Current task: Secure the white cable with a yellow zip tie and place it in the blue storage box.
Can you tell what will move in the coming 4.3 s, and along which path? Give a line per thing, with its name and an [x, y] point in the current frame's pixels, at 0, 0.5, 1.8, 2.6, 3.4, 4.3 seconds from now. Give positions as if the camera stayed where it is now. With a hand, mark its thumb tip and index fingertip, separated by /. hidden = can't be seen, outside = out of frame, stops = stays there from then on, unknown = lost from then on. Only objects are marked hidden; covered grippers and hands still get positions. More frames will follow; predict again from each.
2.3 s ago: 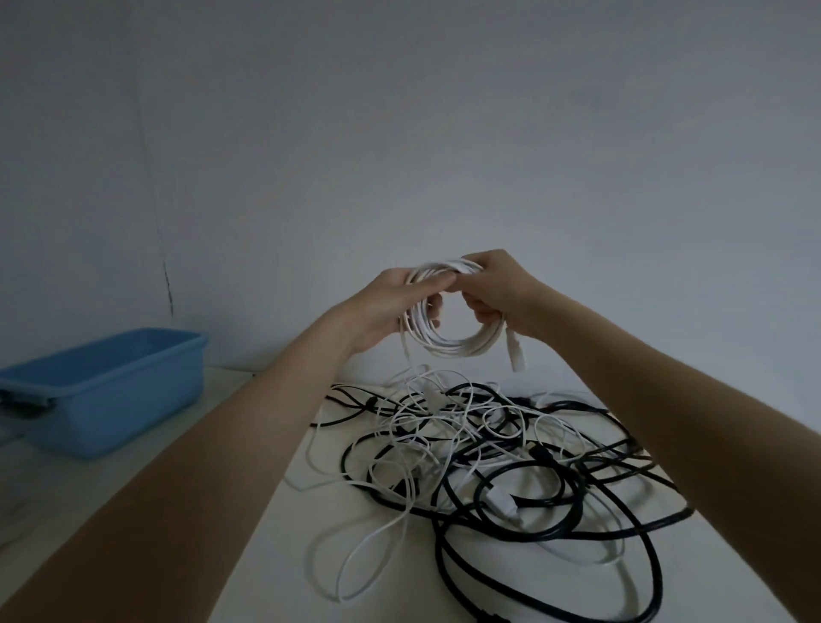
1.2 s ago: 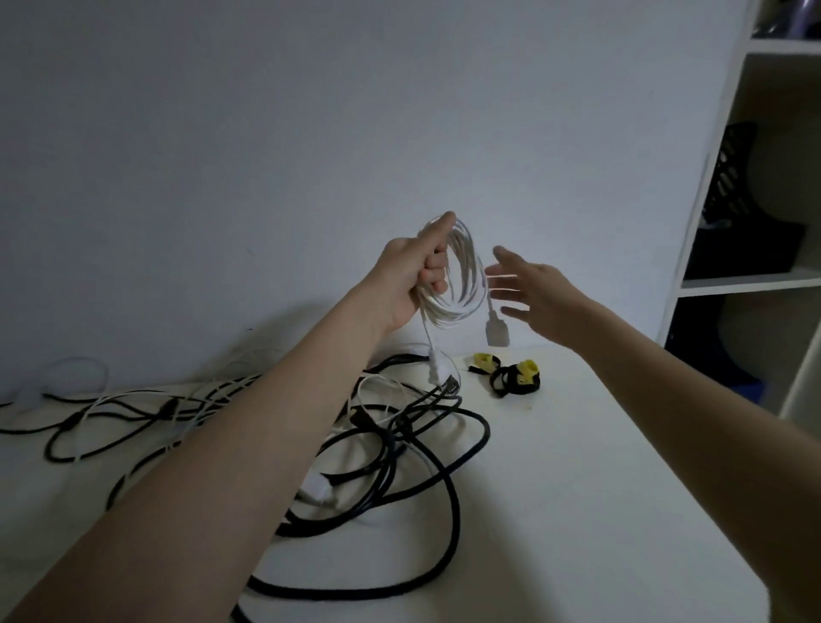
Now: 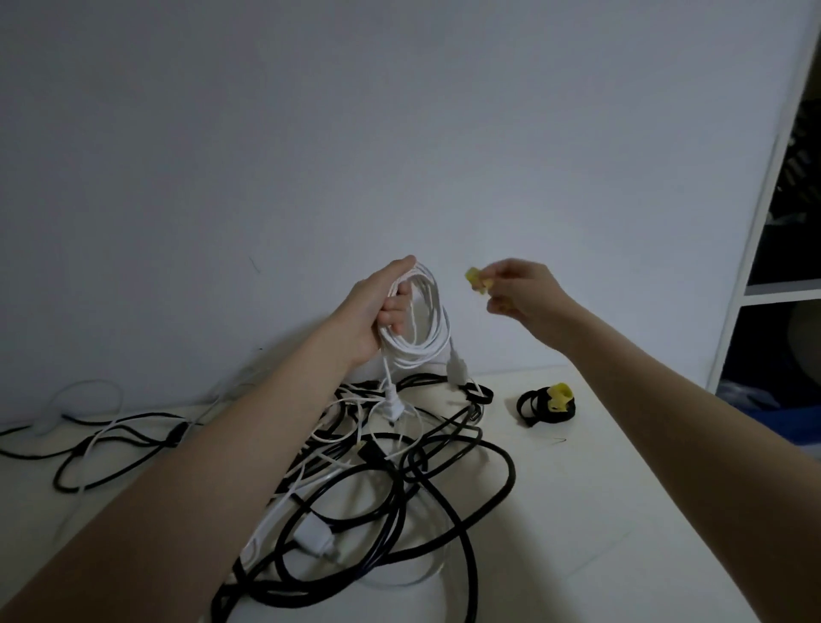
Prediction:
white extension cable: [414, 317] [352, 354] [332, 353] [323, 371] [301, 374] [294, 373]
yellow cable tie: [477, 279] [338, 316] [349, 303] [341, 305] [307, 303] [303, 310]
left hand: [418, 257]/[402, 288] [357, 269]/[372, 298] [340, 317]/[333, 310] [334, 301]/[338, 314] [307, 306]/[302, 305] [297, 291]/[284, 288]
right hand: [487, 288]/[482, 280] [383, 303]/[370, 297] [365, 292]/[350, 275] [349, 277]/[334, 272] [314, 268]/[307, 267] [307, 302]/[306, 306]

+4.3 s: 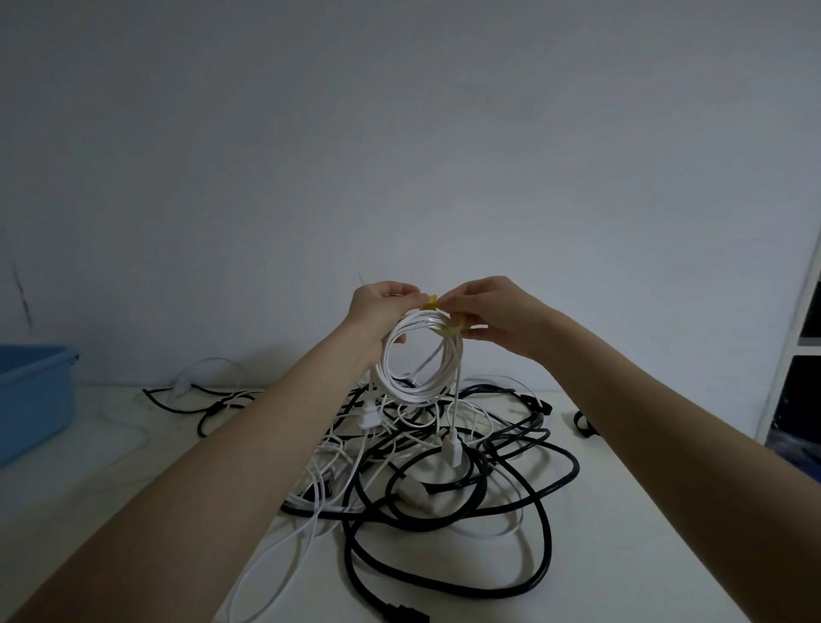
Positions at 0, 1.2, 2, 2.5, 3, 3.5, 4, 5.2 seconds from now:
white extension cable: [421, 357] [419, 363] [411, 370] [423, 379] [430, 352] [433, 350] [410, 343] [409, 370]
yellow cable tie: [439, 311] [439, 316] [439, 336] [446, 322] [426, 297] [427, 301] [408, 296] [421, 328]
left hand: [429, 298]/[422, 294] [435, 304]/[432, 297] [436, 317]/[439, 303] [447, 311]/[444, 312] [428, 311]/[431, 323] [417, 302]/[435, 309] [411, 320]/[421, 303] [435, 336]/[407, 320]
right hand: [438, 306]/[438, 309] [437, 318]/[438, 307] [440, 318]/[437, 325] [464, 286]/[455, 295] [457, 263]/[441, 275] [434, 281]/[432, 297] [420, 295]/[414, 291] [415, 315]/[416, 313]

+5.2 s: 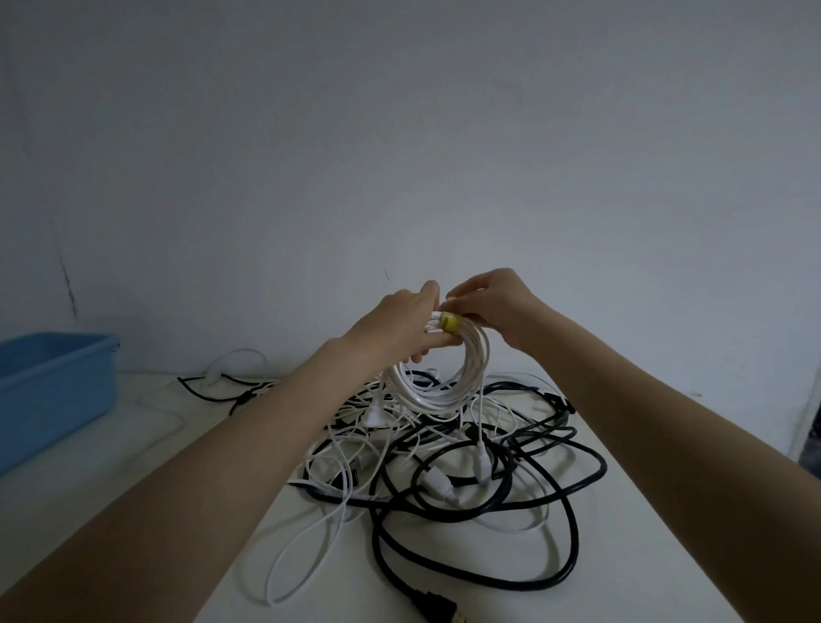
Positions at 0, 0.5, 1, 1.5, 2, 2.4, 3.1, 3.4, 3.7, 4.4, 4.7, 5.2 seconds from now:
white extension cable: [437, 364] [412, 360] [418, 349] [427, 360] [428, 360] [427, 348] [427, 360] [427, 363] [410, 353] [343, 275] [266, 260] [92, 279]
yellow cable tie: [450, 322] [427, 320] [430, 318] [437, 305] [439, 319] [429, 309] [440, 312] [438, 330] [421, 315] [296, 258] [219, 237] [61, 247]
left hand: [464, 331]/[436, 314] [442, 313]/[414, 310] [447, 315]/[421, 301] [433, 292]/[427, 313] [438, 325]/[430, 312] [433, 312]/[438, 310] [431, 308]/[437, 331] [435, 314]/[440, 336] [416, 302]/[419, 326] [288, 270]/[298, 270] [246, 301]/[249, 318] [65, 303]/[70, 306]
right hand: [443, 310]/[445, 307] [421, 346]/[425, 349] [450, 297]/[434, 316] [436, 295]/[431, 297] [440, 307]/[434, 318] [434, 306]/[432, 310] [422, 324]/[436, 322] [423, 314]/[449, 325] [418, 295]/[417, 315] [356, 271]/[350, 263] [289, 262]/[279, 256] [113, 293]/[97, 293]

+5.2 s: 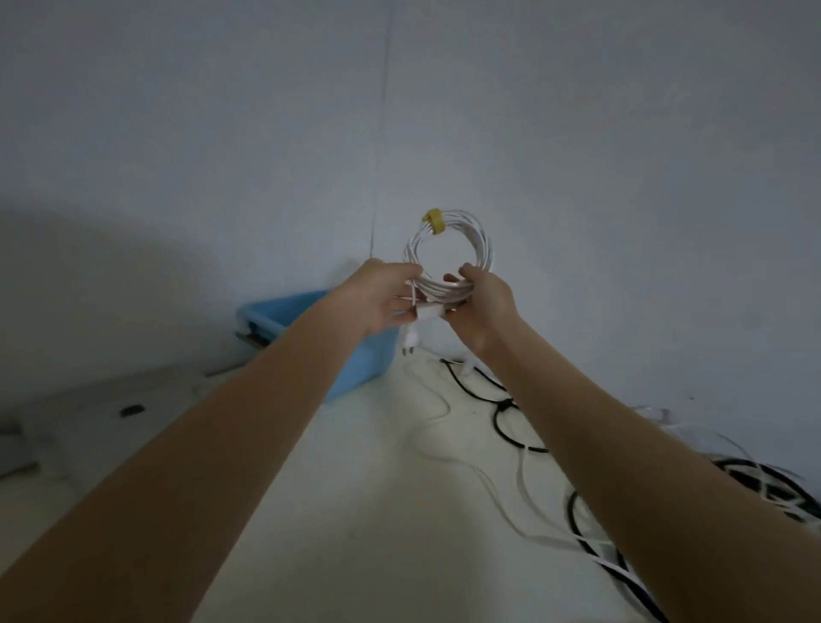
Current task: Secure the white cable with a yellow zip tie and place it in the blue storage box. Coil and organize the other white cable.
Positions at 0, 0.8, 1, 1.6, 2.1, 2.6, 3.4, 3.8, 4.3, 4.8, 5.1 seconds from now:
white extension cable: [448, 257] [343, 338] hidden hidden hidden hidden hidden hidden hidden hidden hidden
yellow cable tie: [435, 221] [342, 332] hidden hidden hidden hidden hidden hidden hidden hidden hidden
thick black HDMI cable: [616, 559] [616, 559] [616, 559] [616, 559] outside outside outside outside stops
white extension cable: [738, 607] [738, 607] [738, 607] [738, 607] [738, 607] [738, 607] [686, 620] [751, 521] outside outside outside
left hand: [422, 276]/[425, 280] [325, 330]/[319, 333] [351, 302]/[345, 301] [795, 580]/[788, 574] outside outside/[754, 522] outside/[673, 618] [814, 400]/[788, 422] outside outside [738, 348]/[727, 390]
right hand: [456, 274]/[449, 272] [366, 318]/[372, 313] [370, 297]/[375, 294] outside outside outside outside/[818, 567] [746, 525]/[741, 410] outside outside outside

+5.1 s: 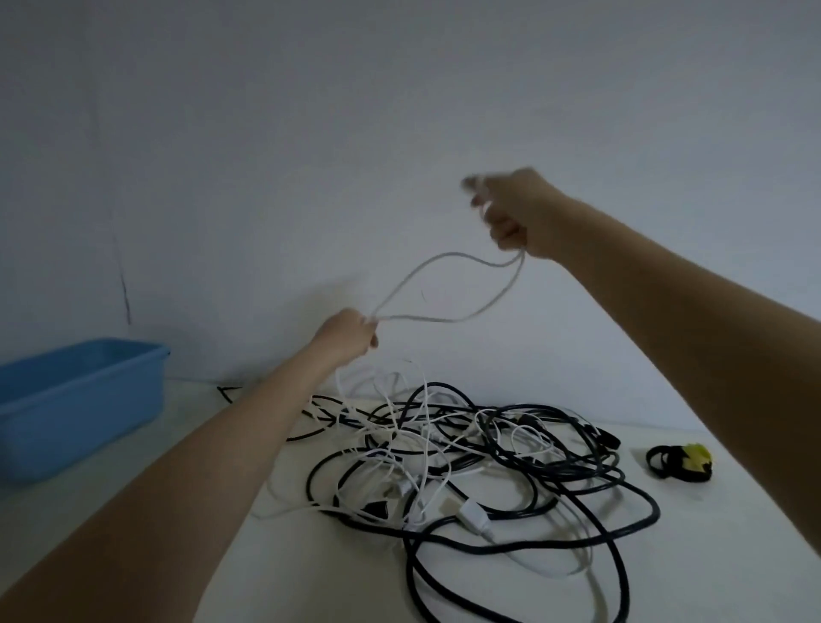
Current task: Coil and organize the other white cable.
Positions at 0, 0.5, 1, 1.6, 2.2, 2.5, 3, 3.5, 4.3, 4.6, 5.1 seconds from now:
white extension cable: [436, 289] [456, 222] [468, 254] [428, 278] [506, 265] [381, 388] [455, 375] [485, 402] [505, 425] stops
left hand: [375, 320]/[373, 350] [372, 308]/[376, 331] [416, 267]/[419, 268] [417, 217]/[432, 228] [452, 278]/[449, 315] [369, 266]/[375, 282] [413, 339]/[404, 359] [428, 282]/[415, 302] [382, 302]/[371, 335] [450, 281]/[440, 312] [447, 284]/[431, 312]
right hand: [466, 188]/[467, 208] [548, 171]/[537, 171] [449, 199]/[445, 215] [397, 260]/[400, 283] [509, 233]/[498, 240] [500, 350]/[490, 345] [545, 260]/[534, 263] [503, 253]/[490, 263] [547, 280]/[545, 292] [451, 301]/[451, 314] [442, 314]/[436, 316]

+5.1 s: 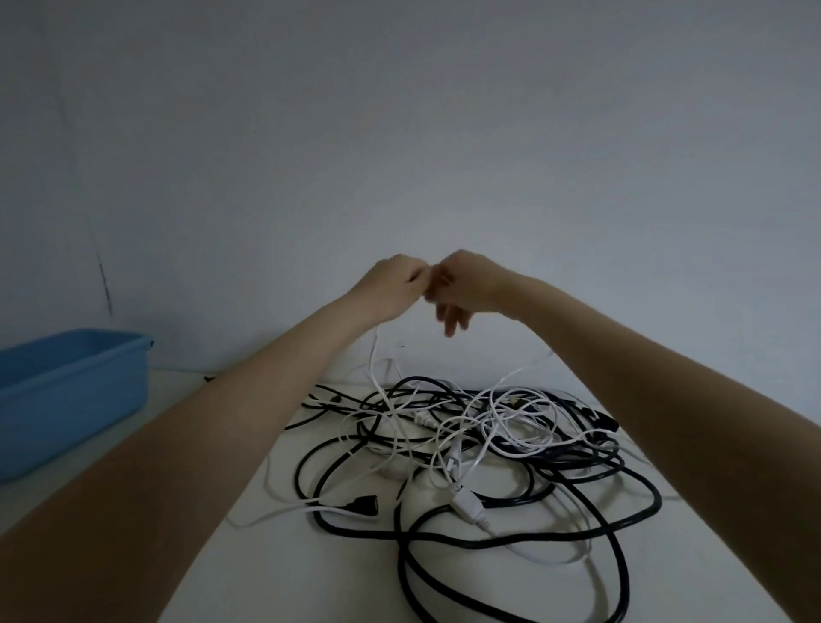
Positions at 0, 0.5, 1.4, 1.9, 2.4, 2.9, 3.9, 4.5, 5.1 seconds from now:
left hand: [436, 264]/[419, 294] [453, 304]/[456, 328] [441, 308]/[428, 337] [448, 319]/[435, 349] [450, 265]/[447, 296] [463, 258]/[463, 287] [435, 261]/[426, 266] [445, 280]/[481, 300] [404, 222]/[427, 222]
right hand: [431, 296]/[426, 299] [468, 325]/[439, 284] [523, 331]/[510, 291] [515, 283]/[506, 287] [443, 295]/[437, 301] [483, 270]/[450, 204] [418, 336]/[421, 351] [448, 260]/[500, 266] [437, 311]/[433, 337]

